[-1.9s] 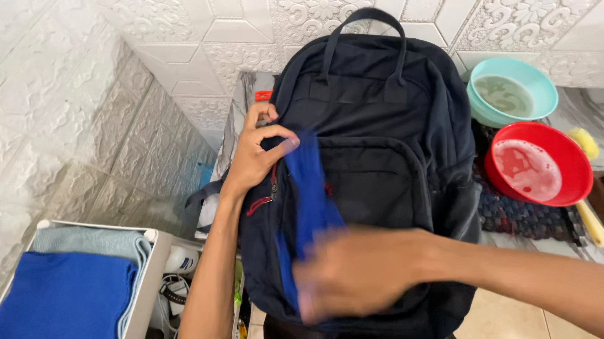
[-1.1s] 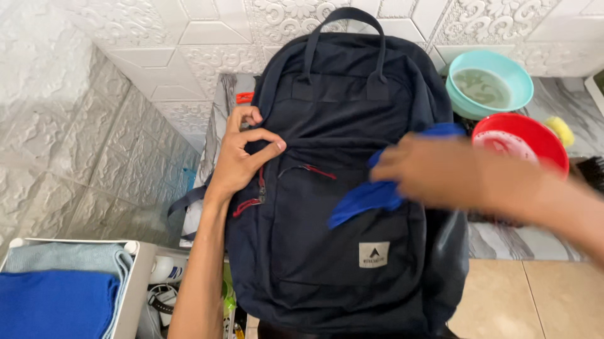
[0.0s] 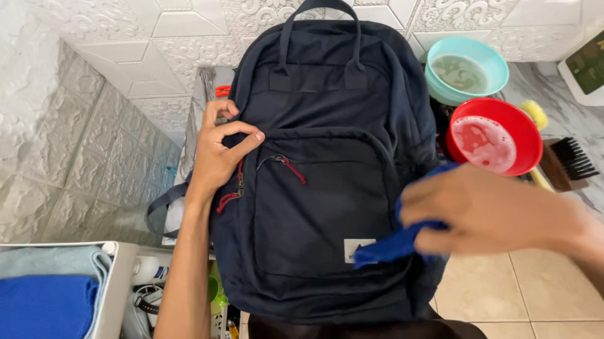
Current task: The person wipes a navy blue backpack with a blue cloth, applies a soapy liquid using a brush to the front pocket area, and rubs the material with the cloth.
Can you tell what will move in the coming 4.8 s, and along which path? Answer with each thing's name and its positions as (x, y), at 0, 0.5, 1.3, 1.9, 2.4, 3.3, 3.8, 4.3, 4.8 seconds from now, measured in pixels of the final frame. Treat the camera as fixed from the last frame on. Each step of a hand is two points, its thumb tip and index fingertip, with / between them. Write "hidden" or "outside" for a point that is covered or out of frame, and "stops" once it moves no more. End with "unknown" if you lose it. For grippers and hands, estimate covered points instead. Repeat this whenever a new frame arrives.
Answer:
blue cleaning cloth: (408, 231) (563, 145) (356, 155) stops
small black detailing brush: hidden hidden (540, 190) outside (537, 134) (378, 246) (383, 247) (416, 239) (382, 251)
left hand: (263, 139)/(261, 139) (374, 295)/(377, 246) (435, 278)/(423, 264) (428, 305)/(427, 276) (394, 288)/(398, 273) (389, 291)/(394, 275) (386, 294)/(393, 279) (380, 285)/(383, 240) (372, 278)/(376, 222)
right hand: (416, 246)/(419, 240) outside (536, 182)/(539, 181) outside (557, 141)/(548, 135) (375, 244)/(391, 240) (382, 247)/(400, 241) (453, 259)/(417, 241) (395, 274)/(381, 253)

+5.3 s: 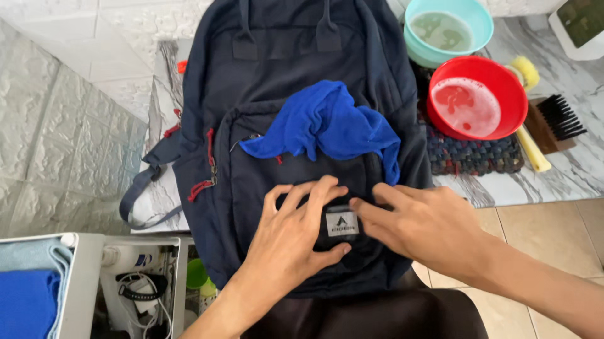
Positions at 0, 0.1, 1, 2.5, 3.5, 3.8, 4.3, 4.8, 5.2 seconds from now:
small black detailing brush: (347, 207) (346, 236) (379, 204) (377, 235) (358, 238) (359, 200) (348, 242) (343, 238) (343, 224)
left hand: (345, 258)/(339, 193) (345, 258)/(337, 190) (353, 261)/(342, 197) (363, 258)/(359, 179) (365, 254)/(357, 177) (361, 257)/(356, 177) (360, 255)/(356, 180) (332, 252)/(320, 200) (335, 257)/(315, 189)
right hand: (364, 234)/(359, 219) (359, 247)/(359, 236) (407, 217)/(394, 206) (386, 242)/(386, 234) (372, 237)/(385, 238) (369, 226)/(375, 226) (368, 236)/(371, 233) (357, 240)/(365, 235) (371, 232)/(357, 220)

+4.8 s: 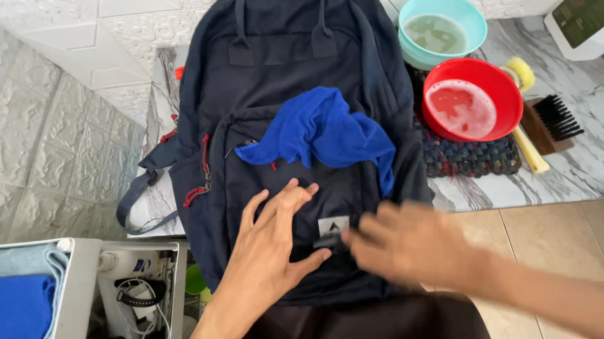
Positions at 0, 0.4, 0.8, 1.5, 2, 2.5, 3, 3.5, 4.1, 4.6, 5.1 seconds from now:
blue cleaning cloth: (321, 132) (321, 132) (321, 132) (321, 132) (321, 132) (321, 132) (331, 134) (312, 188) (271, 171) (317, 193) (314, 220)
small black detailing brush: (336, 241) (336, 226) (354, 210) (338, 215) (349, 214) (365, 235) (397, 166) stops
left hand: (326, 255)/(312, 203) (329, 260)/(307, 192) (329, 260)/(307, 195) (329, 262)/(315, 192) (328, 261)/(312, 195) (333, 264)/(311, 194) (329, 161)/(328, 123) (292, 228)/(294, 197) (288, 204)/(276, 193) (310, 238)/(311, 217) (298, 263)/(304, 235)
right hand: (350, 243)/(358, 238) (364, 234)/(350, 222) (361, 220)/(375, 226) (351, 226)/(358, 223) (363, 229)/(368, 221) (372, 227)/(385, 232) (375, 208)/(408, 163) (383, 207)/(405, 168) stops

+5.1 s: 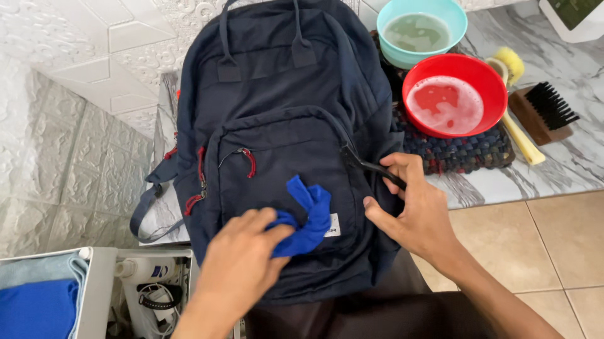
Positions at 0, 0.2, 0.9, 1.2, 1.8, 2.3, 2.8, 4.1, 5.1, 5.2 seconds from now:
blue cleaning cloth: (304, 222) (315, 209) (334, 218) (306, 210) (292, 214) (302, 217) (283, 202) (253, 148) (257, 158) (231, 108)
small black detailing brush: (378, 169) (373, 167) (377, 164) (374, 169) (376, 166) (381, 161) (385, 158) stops
left hand: (290, 264)/(294, 237) (312, 251)/(316, 223) (339, 246)/(330, 232) (300, 237)/(290, 217) (290, 232)/(279, 213) (301, 240)/(295, 214) (286, 231)/(282, 210) (260, 147)/(249, 135) (216, 132)/(237, 92) (192, 102)/(210, 50)

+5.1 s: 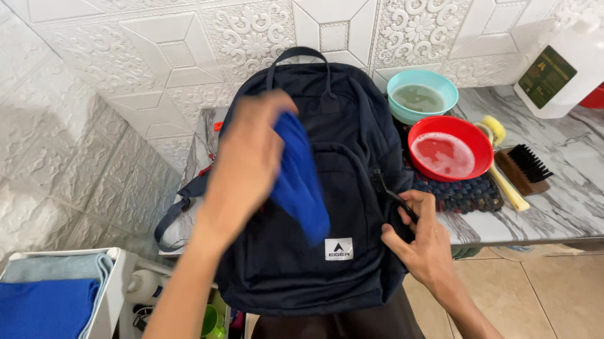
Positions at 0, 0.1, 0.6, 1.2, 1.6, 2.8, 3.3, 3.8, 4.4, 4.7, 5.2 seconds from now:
blue cleaning cloth: (297, 174) (279, 135) (329, 130) (311, 143) (340, 162) (290, 111) (345, 117) (356, 137) (301, 108) (276, 116) (358, 79)
small black detailing brush: (394, 197) (396, 196) (419, 198) (491, 195) (502, 205) stops
left hand: (269, 150)/(292, 121) (252, 126)/(275, 91) (311, 134)/(330, 120) (300, 148)/(305, 131) (296, 185)/(295, 151) (260, 180)/(261, 167) (258, 163)/(265, 156) (255, 163)/(264, 160) (259, 166)/(264, 167) (256, 164)/(262, 166) (257, 163)/(268, 153)
right hand: (387, 235)/(405, 206) (387, 235)/(405, 206) (423, 223)/(428, 202) (484, 207)/(488, 186) (360, 167)/(352, 150) (284, 118)/(275, 114) (345, 138)/(343, 132) (359, 148)/(359, 142) (315, 130)/(301, 125) (279, 141)/(268, 132) (351, 83)/(358, 83)

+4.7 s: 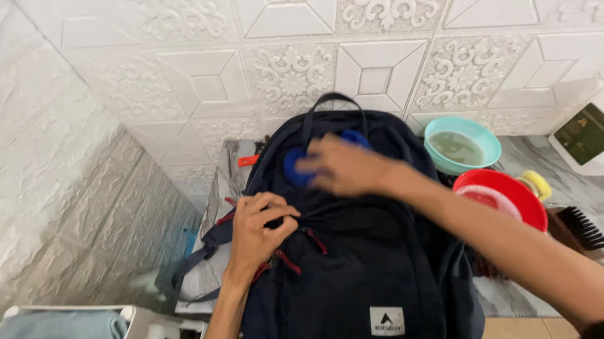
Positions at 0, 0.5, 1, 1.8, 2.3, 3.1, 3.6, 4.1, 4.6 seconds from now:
blue cleaning cloth: (311, 162) (411, 136) (450, 148) (400, 195) (452, 305) (394, 192) (455, 327) (454, 326) (450, 300)
left hand: (291, 217)/(299, 220) (294, 218)/(308, 208) (360, 219)/(398, 211) (328, 192)/(339, 196) (324, 197)/(334, 197) (330, 196)/(338, 201) (322, 196)/(331, 197) (322, 196)/(331, 197) (338, 214)/(341, 187)
right hand: (314, 189)/(301, 178) (404, 141)/(409, 139) (465, 145)/(454, 132) (419, 220)/(401, 200) (469, 329)/(440, 314) (394, 185)/(385, 174) outside outside (453, 288)/(427, 270)

